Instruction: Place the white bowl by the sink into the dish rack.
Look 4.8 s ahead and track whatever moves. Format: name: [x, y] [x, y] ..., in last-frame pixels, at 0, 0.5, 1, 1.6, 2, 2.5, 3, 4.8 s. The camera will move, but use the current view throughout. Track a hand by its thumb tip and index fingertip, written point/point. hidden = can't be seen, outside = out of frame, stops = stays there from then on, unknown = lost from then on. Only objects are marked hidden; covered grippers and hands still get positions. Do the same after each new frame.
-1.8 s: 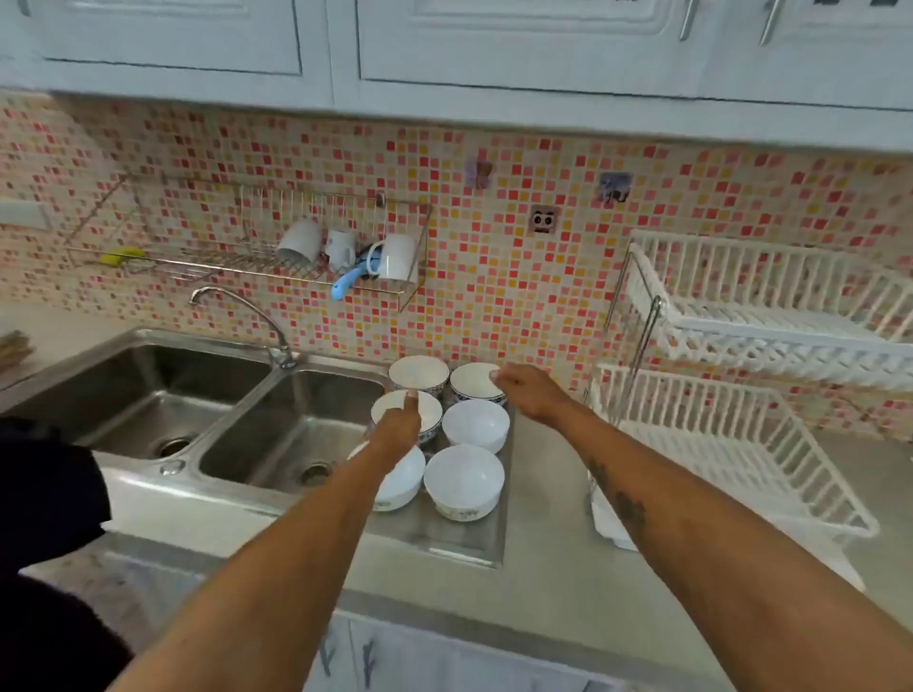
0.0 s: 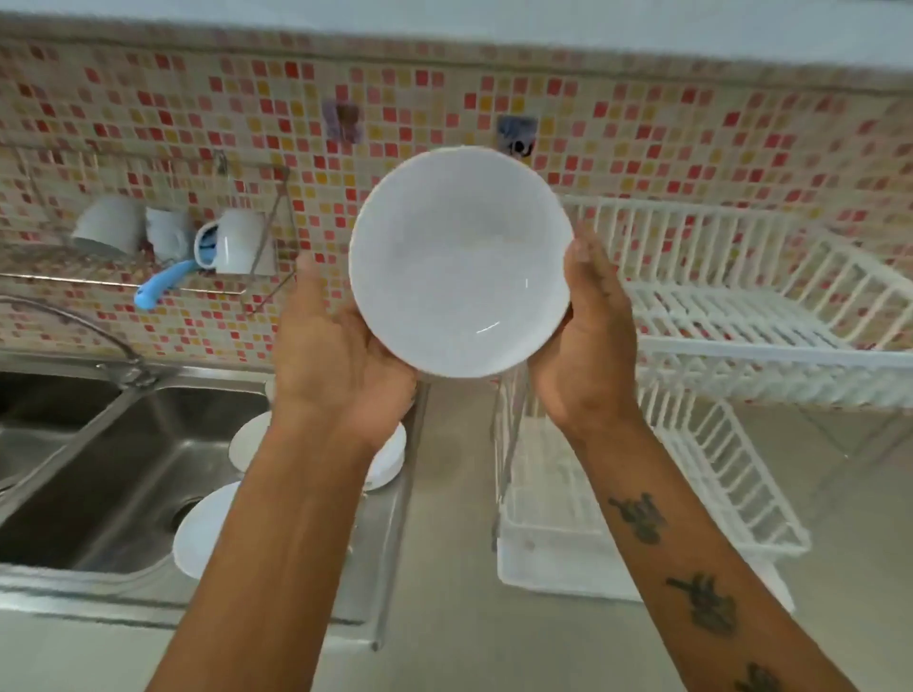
white bowl with cartoon print: hidden [879, 130] [867, 259] [854, 315] [854, 306] stops
white bowl with cartoon print: [205, 529] [205, 529] [205, 529] [205, 529] [205, 529] [205, 529] [227, 517] [872, 151]

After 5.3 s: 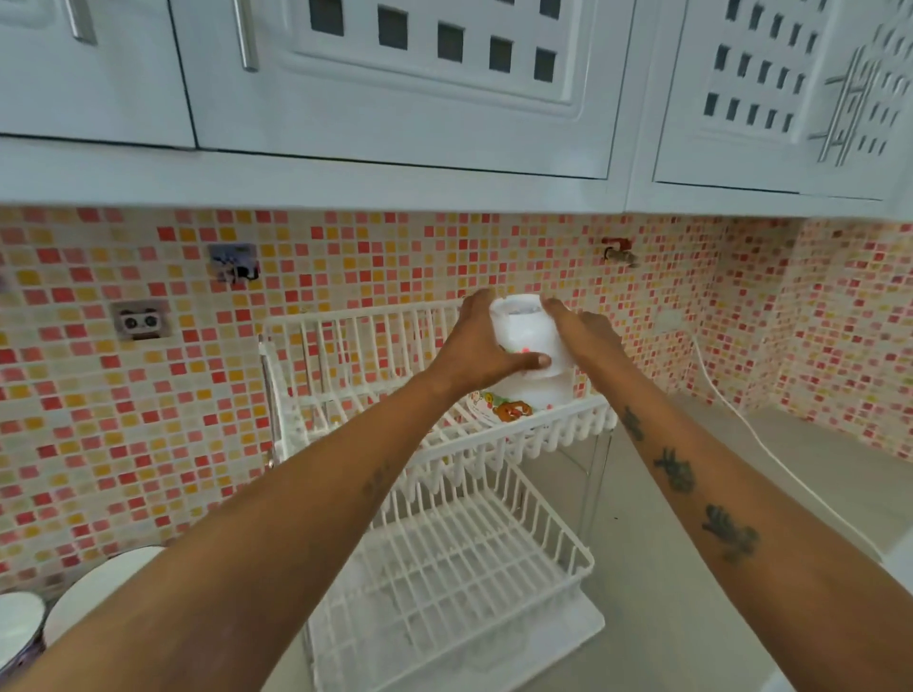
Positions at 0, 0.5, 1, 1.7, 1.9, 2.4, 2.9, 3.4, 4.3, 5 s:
white bowl with cartoon print: [526, 338] [528, 376] [525, 379] [532, 384] stops
white bowl with cartoon print: outside outside outside outside outside outside outside outside [373, 290] [519, 341]
left hand: [546, 361]/[496, 296] [532, 347]/[482, 319] [519, 355]/[482, 345] [149, 271]/[169, 288] outside outside outside outside [296, 282]/[356, 309] [540, 378]/[503, 301]
right hand: [545, 290]/[557, 326] [546, 334]/[555, 350] [553, 344]/[560, 356] [304, 246]/[292, 261] [36, 314]/[40, 348] [60, 624]/[105, 598] [136, 644]/[139, 650] [155, 647]/[151, 633] [453, 266]/[416, 241] [547, 297]/[545, 334]

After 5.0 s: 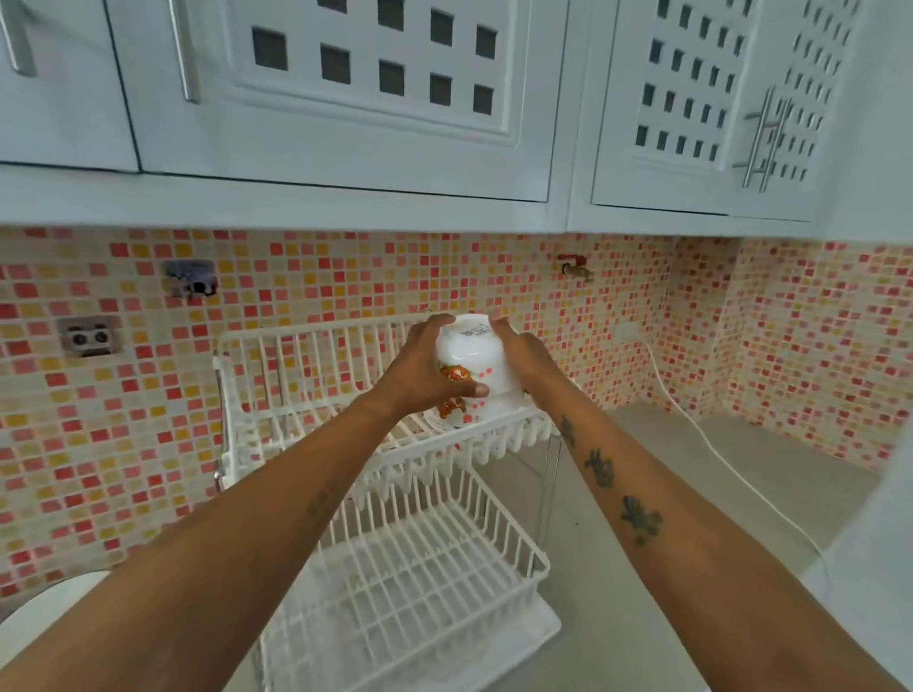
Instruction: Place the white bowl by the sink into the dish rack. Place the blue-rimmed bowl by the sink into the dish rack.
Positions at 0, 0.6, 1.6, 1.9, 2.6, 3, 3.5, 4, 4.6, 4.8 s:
white bowl with cartoon print: [469, 355] [474, 381] hidden hidden hidden hidden [498, 373] stops
blue-rimmed patterned bowl: outside outside outside outside outside outside outside [236, 337] [344, 411] [346, 418]
left hand: [486, 390]/[453, 318] [473, 366]/[441, 349] outside outside outside outside outside [147, 280]/[253, 321] [362, 417]/[321, 363] [365, 439]/[328, 367]
right hand: [493, 314]/[497, 349] [499, 345]/[499, 357] outside outside outside outside outside [316, 267]/[318, 271] [358, 352]/[378, 392] [360, 376]/[382, 399]

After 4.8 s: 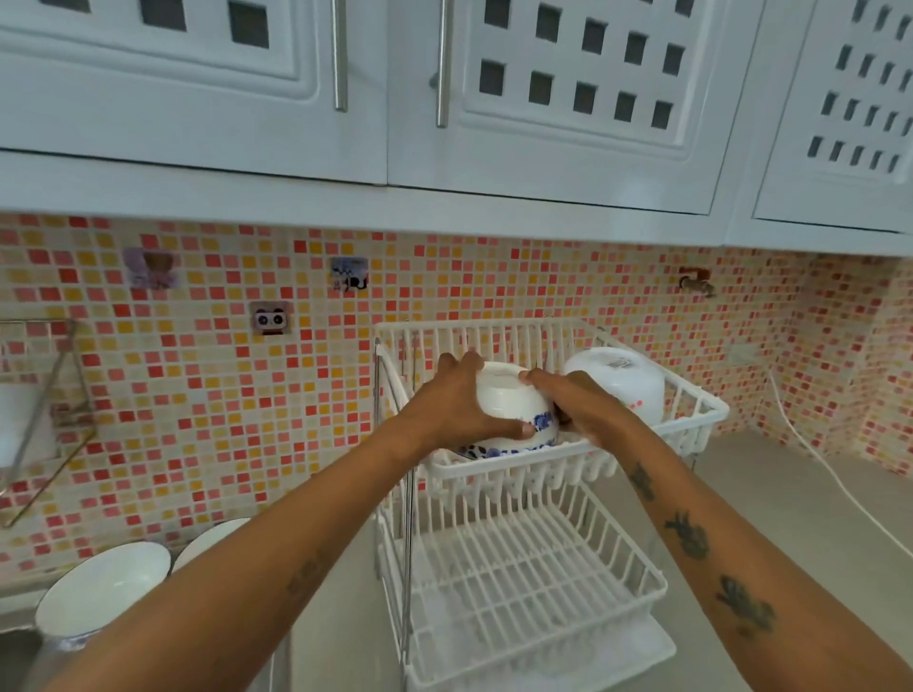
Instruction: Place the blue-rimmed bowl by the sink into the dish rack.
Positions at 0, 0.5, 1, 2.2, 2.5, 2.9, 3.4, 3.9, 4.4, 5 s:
blue-rimmed patterned bowl: [509, 410] [511, 425] [493, 443] stops
blue-rimmed patterned bowl: [210, 542] [210, 542] hidden [218, 560] [223, 559] [224, 561] [198, 424] [380, 317] [513, 350] [515, 393]
left hand: [528, 431]/[485, 362] [514, 450]/[491, 371] [473, 386]/[428, 315] [175, 569]/[178, 584] [203, 575]/[189, 586] [206, 600]/[190, 576] [143, 441]/[176, 434] [294, 300]/[367, 319] [518, 363]/[477, 327] [526, 421]/[488, 357]
right hand: [518, 372]/[525, 397] [513, 395]/[524, 405] [532, 359]/[537, 336] [244, 554]/[264, 554] [239, 562]/[268, 552] [251, 580]/[268, 546] [258, 448]/[268, 400] [442, 349]/[451, 289] [596, 288]/[528, 342] [530, 347]/[516, 371]

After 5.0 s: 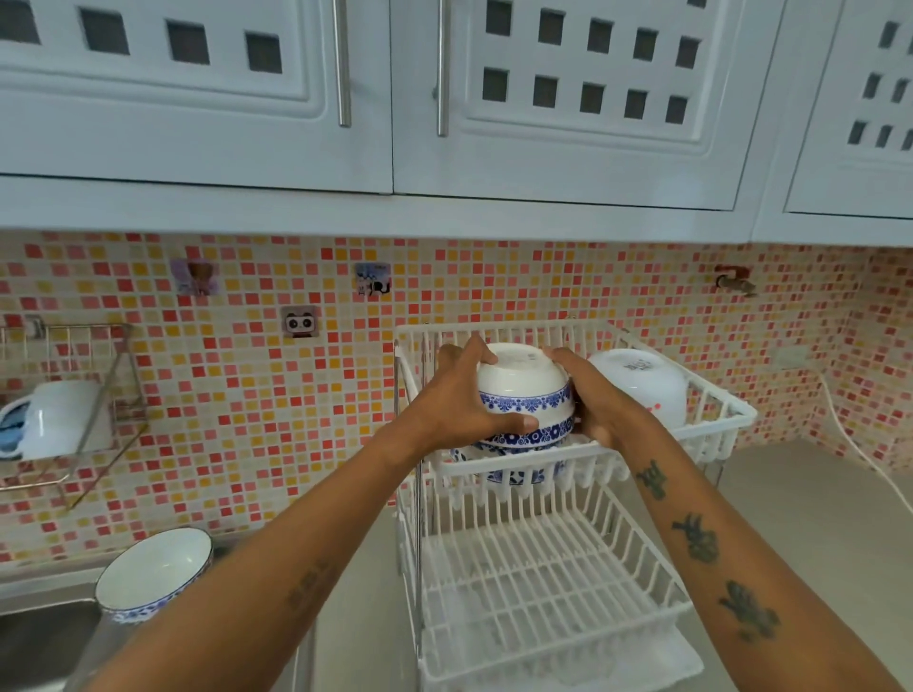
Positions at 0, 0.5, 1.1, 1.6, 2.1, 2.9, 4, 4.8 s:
blue-rimmed patterned bowl: [522, 394] [525, 403] [517, 409] [516, 408] [518, 423] stops
blue-rimmed patterned bowl: [153, 574] [153, 574] [153, 574] [153, 574] [153, 574] [144, 570] [204, 456] [515, 325]
left hand: [532, 422]/[496, 359] [530, 445]/[498, 371] [516, 378]/[475, 360] [515, 376]/[479, 364] [299, 353]/[309, 367] [77, 579]/[98, 599] [114, 459]/[194, 456] [537, 321]/[428, 275]
right hand: [541, 348]/[529, 373] [542, 368]/[533, 385] [544, 371]/[536, 389] [548, 371]/[540, 387] [351, 309]/[348, 299] [184, 564]/[199, 572] [256, 482]/[260, 428] [596, 259]/[544, 304]

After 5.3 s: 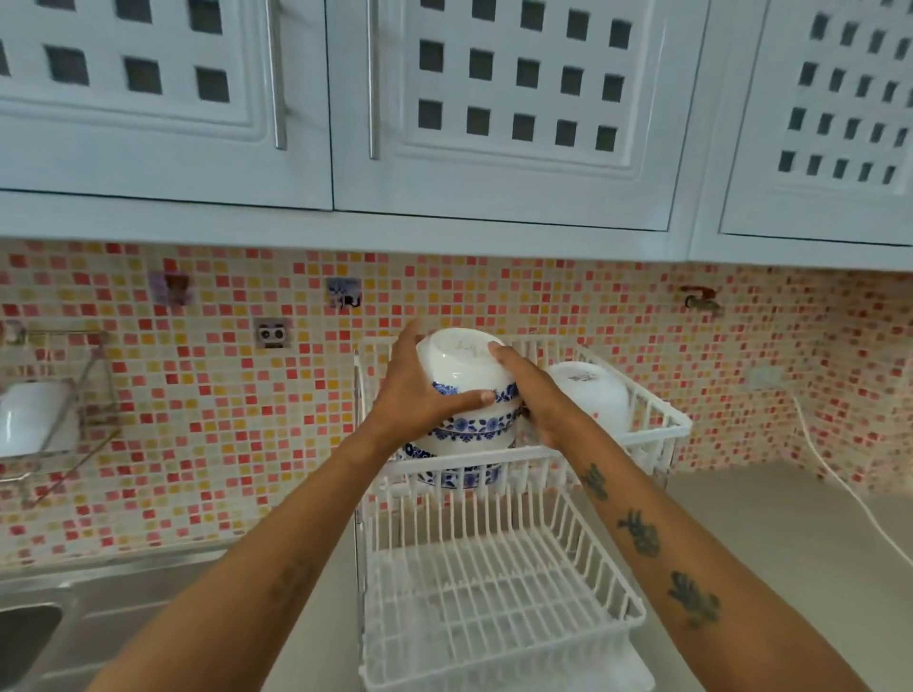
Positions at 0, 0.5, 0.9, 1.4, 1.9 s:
blue-rimmed patterned bowl: [468, 372] [465, 394] [463, 398] [462, 398] [456, 401]
left hand: [490, 394]/[430, 321] [486, 408]/[421, 342] [467, 371]/[434, 360] [466, 375]/[434, 362] [426, 388]/[378, 341]
right hand: [485, 339]/[480, 357] [486, 365]/[479, 380] [481, 369]/[474, 389] [479, 367]/[476, 394] [484, 362]/[490, 356]

